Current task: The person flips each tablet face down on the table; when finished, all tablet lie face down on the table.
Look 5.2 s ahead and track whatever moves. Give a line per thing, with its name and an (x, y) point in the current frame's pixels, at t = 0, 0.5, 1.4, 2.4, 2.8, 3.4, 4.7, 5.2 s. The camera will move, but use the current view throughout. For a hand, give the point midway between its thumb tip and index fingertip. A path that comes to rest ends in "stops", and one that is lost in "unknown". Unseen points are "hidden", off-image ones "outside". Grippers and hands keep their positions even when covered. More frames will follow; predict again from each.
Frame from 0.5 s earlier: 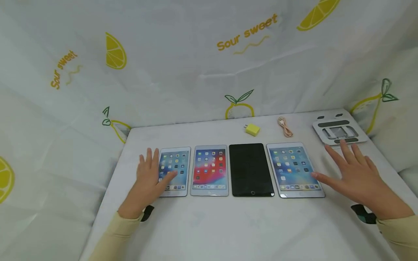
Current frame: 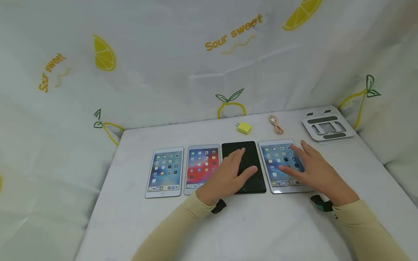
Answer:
large white and gold tablet with blue wallpaper: (285, 166) (285, 166) (285, 166) (283, 164) (279, 163) (272, 161) (273, 160) (283, 161)
left hand: (254, 159) (282, 163) (278, 155) (275, 151) (272, 149) (269, 145) (275, 148) (279, 154)
right hand: (293, 158) (290, 162) (287, 161) (283, 160) (278, 158) (273, 153) (280, 148) (294, 149)

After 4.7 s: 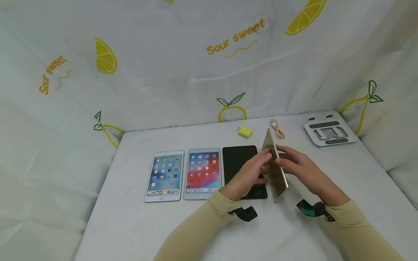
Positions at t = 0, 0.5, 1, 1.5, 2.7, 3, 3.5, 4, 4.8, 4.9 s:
large white and gold tablet with blue wallpaper: (274, 165) (285, 166) (291, 168) (290, 169) stops
left hand: (277, 152) (281, 159) (281, 161) (281, 162) (284, 164) (280, 163) (239, 159) (239, 163) (236, 159) (235, 158)
right hand: (281, 152) (296, 154) (312, 159) (315, 165) (311, 165) (308, 163) (258, 159) (252, 164) stops

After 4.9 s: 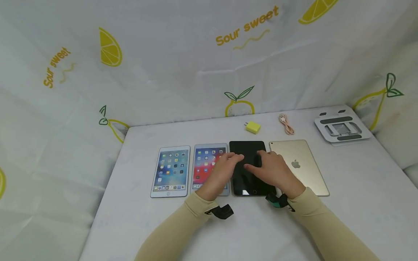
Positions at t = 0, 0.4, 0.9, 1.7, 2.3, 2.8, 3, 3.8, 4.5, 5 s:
black tablet with grey back: (251, 167) (251, 166) (249, 165) (248, 164) (246, 163) (243, 163) (242, 162) (240, 161) (239, 161) (245, 161)
left hand: (244, 154) (240, 151) (238, 149) (238, 148) (238, 147) (238, 145) (238, 145) (240, 145) (242, 145) (247, 152)
right hand: (258, 161) (256, 160) (252, 161) (249, 160) (246, 158) (244, 157) (243, 157) (242, 155) (243, 154) (252, 151)

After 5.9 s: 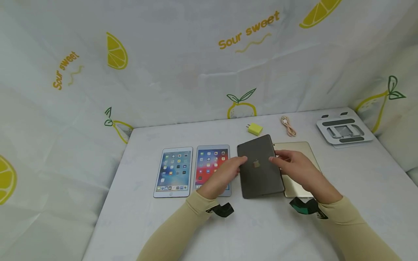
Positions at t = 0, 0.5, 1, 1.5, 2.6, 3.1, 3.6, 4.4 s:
left hand: (251, 159) (249, 159) (249, 159) (251, 160) (215, 158) (208, 160) (208, 158) (200, 151)
right hand: (278, 156) (277, 161) (275, 163) (271, 166) (235, 156) (221, 162) stops

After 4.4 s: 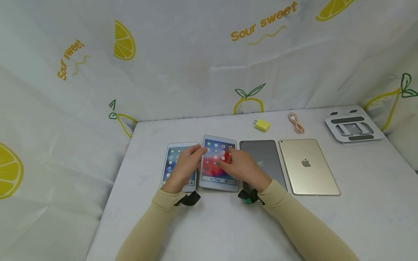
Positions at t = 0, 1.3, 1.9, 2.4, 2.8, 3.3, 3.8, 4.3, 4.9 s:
white and gold tablet with red wallpaper: (219, 163) (218, 160) (217, 158) (216, 158) (214, 158) (215, 158) (222, 158) (231, 161) (223, 164)
left hand: (208, 147) (210, 142) (211, 141) (213, 141) (213, 141) (216, 143) (222, 150) (221, 152) (215, 151)
right hand: (228, 158) (221, 154) (217, 153) (215, 152) (215, 152) (218, 149) (230, 149) (246, 153) (241, 156)

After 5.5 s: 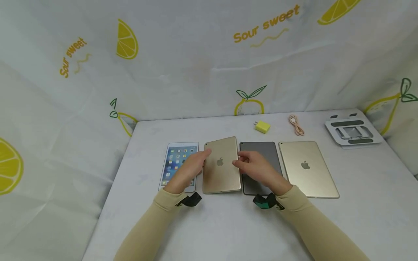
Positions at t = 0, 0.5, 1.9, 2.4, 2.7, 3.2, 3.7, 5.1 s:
small white tablet with blue wallpaper: (180, 167) (180, 167) (180, 167) (178, 167) (178, 166) (177, 164) (175, 160) (180, 157)
left hand: (213, 151) (213, 151) (199, 152) (174, 159) (175, 158) (170, 152) (169, 147) (181, 144)
right hand: (240, 159) (240, 161) (219, 162) (188, 166) (187, 165) (187, 160) (187, 158) (183, 158)

